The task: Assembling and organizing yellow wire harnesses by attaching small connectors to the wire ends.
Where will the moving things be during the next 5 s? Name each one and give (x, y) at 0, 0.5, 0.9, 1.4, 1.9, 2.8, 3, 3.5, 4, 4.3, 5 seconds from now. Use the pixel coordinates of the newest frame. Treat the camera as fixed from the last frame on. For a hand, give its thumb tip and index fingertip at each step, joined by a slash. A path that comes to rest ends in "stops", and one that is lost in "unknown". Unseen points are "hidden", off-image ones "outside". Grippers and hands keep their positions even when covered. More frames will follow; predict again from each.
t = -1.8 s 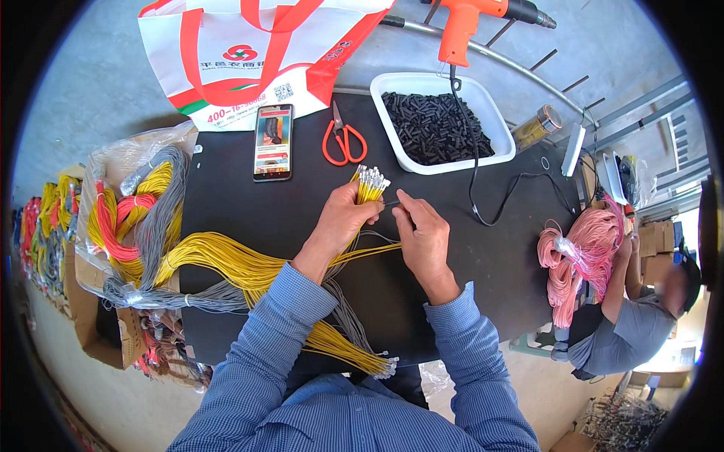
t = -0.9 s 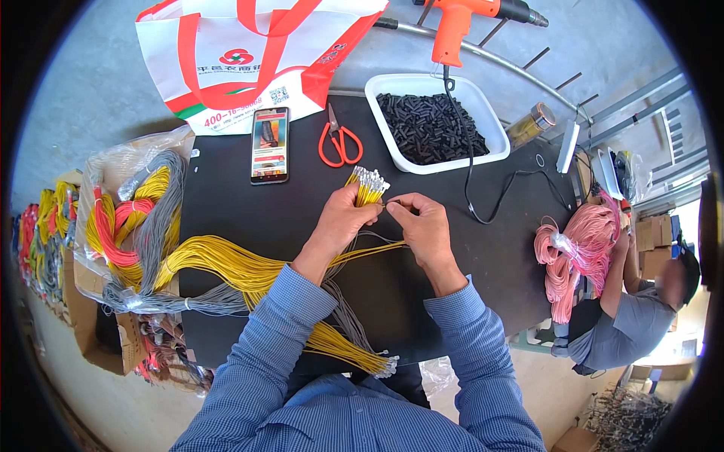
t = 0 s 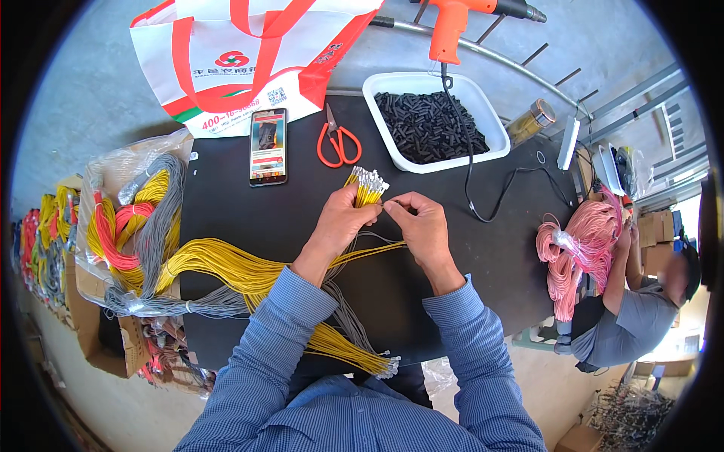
small black connector sleeve: (385, 205) (392, 218) hidden hidden hidden hidden hidden hidden hidden hidden hidden
small black connector sleeve: hidden hidden hidden (423, 204) (409, 201) (402, 193) (402, 193) (400, 194) (394, 194) (391, 196) (389, 199)
right hand: (388, 205)/(388, 205) (398, 217)/(401, 219) (450, 218)/(441, 209) (428, 205)/(416, 192) (415, 199)/(405, 191) (404, 193)/(403, 191) (403, 193)/(402, 193) (402, 191)/(399, 190) (402, 194)/(400, 178) (396, 203)/(398, 182) (394, 210)/(397, 184)

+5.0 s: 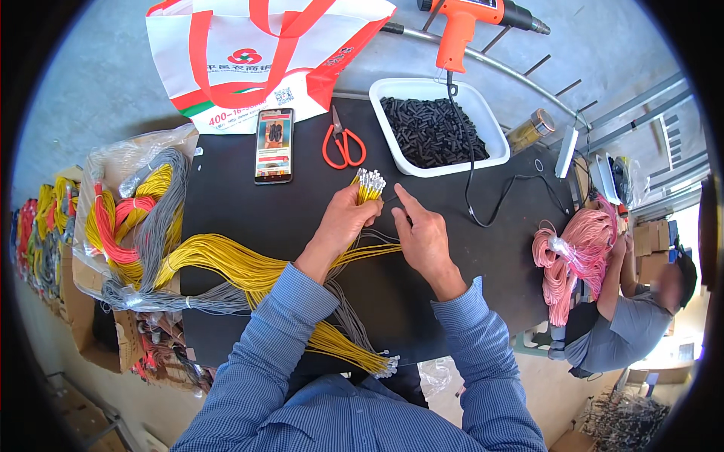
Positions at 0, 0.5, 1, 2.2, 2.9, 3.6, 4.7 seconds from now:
small black connector sleeve: hidden hidden hidden (416, 206) (404, 192) (402, 193) (397, 199)
right hand: (397, 212)/(400, 187) (400, 210)/(404, 184) (400, 203)/(398, 182) (421, 198)/(408, 204) (407, 190)/(402, 185) (405, 188)/(399, 187) (401, 201)/(398, 202)

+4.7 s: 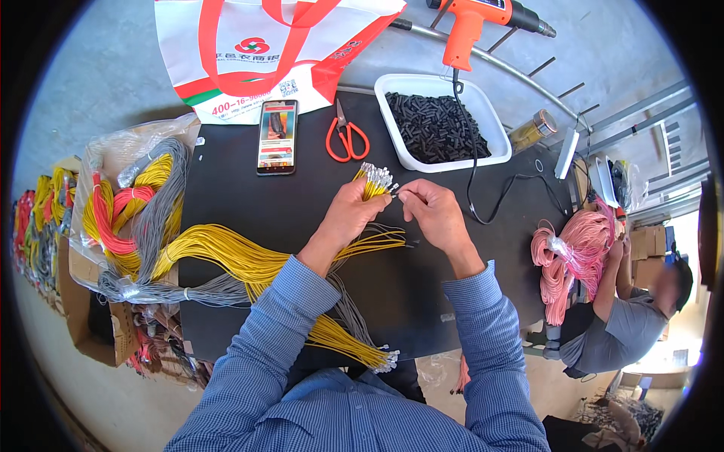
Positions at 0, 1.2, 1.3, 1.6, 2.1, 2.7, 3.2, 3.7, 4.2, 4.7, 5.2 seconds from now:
small black connector sleeve: (399, 193) (394, 194) (393, 194) (410, 213) hidden hidden hidden hidden hidden hidden hidden
small black connector sleeve: hidden hidden hidden hidden (412, 192) (402, 187) (399, 186) (396, 195) (396, 191) (412, 220) hidden
right hand: (403, 196)/(400, 197) (396, 201)/(397, 190) (395, 200)/(395, 191) (414, 214)/(413, 209) (418, 188)/(410, 188) (404, 189)/(402, 182) (405, 191)/(404, 175) (402, 202)/(402, 184) (409, 200)/(410, 179) (414, 218)/(416, 216) (447, 227)/(442, 213)

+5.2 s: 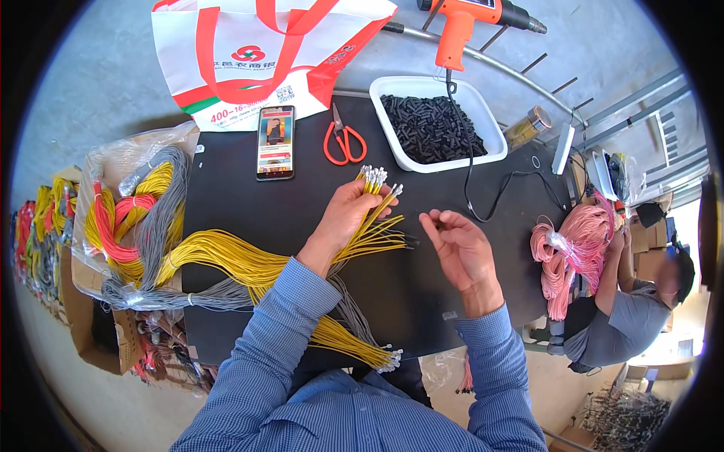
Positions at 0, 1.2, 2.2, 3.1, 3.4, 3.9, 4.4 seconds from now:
small black connector sleeve: (438, 224) (406, 192) (401, 192) (395, 194) (394, 200) stops
left hand: (381, 193)/(388, 190) (389, 204)/(387, 200) (386, 206)/(385, 197) (386, 207)/(383, 196) (386, 197)/(386, 193) stops
right hand: (445, 226)/(440, 212) (409, 192)/(407, 187) (401, 201)/(402, 185) (407, 200)/(410, 179) (407, 213)/(408, 210) (402, 197)/(403, 194) (422, 140)/(424, 139)

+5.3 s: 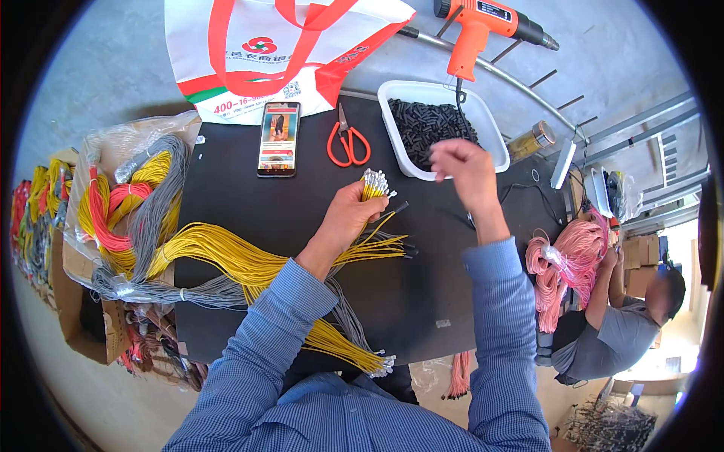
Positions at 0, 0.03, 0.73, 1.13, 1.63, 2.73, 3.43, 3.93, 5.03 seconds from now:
small black connector sleeve: (425, 163) (425, 163) (402, 190) (399, 193) (394, 198) (392, 197) (392, 198) (401, 228) hidden
right hand: (434, 157)/(432, 154) (428, 164)/(425, 161) (407, 191)/(407, 187) (403, 192)/(404, 189) (397, 201)/(401, 185) (396, 203)/(400, 181) (395, 207)/(400, 184) (408, 228)/(403, 225) (421, 139)/(421, 138)

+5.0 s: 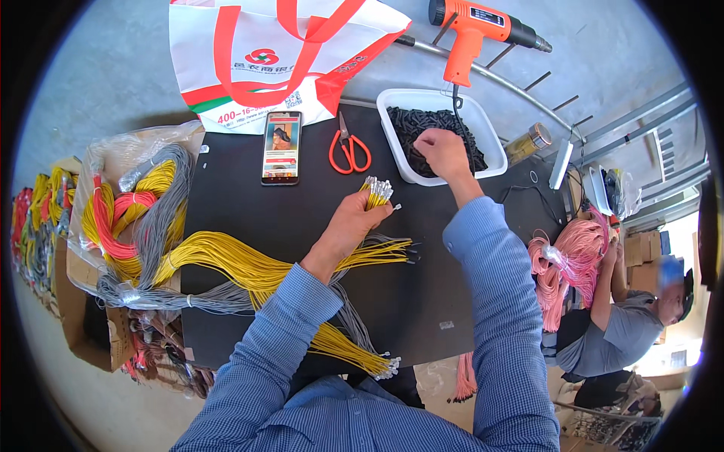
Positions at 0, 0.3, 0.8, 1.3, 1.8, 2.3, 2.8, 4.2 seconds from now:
small black connector sleeve: hidden (422, 200) (403, 205) (398, 209) (398, 208) (396, 207) (397, 209) hidden
left hand: (390, 209)/(392, 208) (392, 210)/(390, 212) (390, 211)/(388, 210) (392, 212)/(387, 210) (388, 214)/(386, 204) (388, 214)/(385, 203) (388, 213)/(384, 204) (370, 200)/(373, 200)
right hand: (420, 145)/(420, 144) (422, 202)/(422, 196) (405, 206)/(404, 201) (401, 205)/(399, 206) (405, 214)/(408, 196) (410, 217)/(414, 196) (401, 219)/(404, 194) (411, 144)/(411, 142)

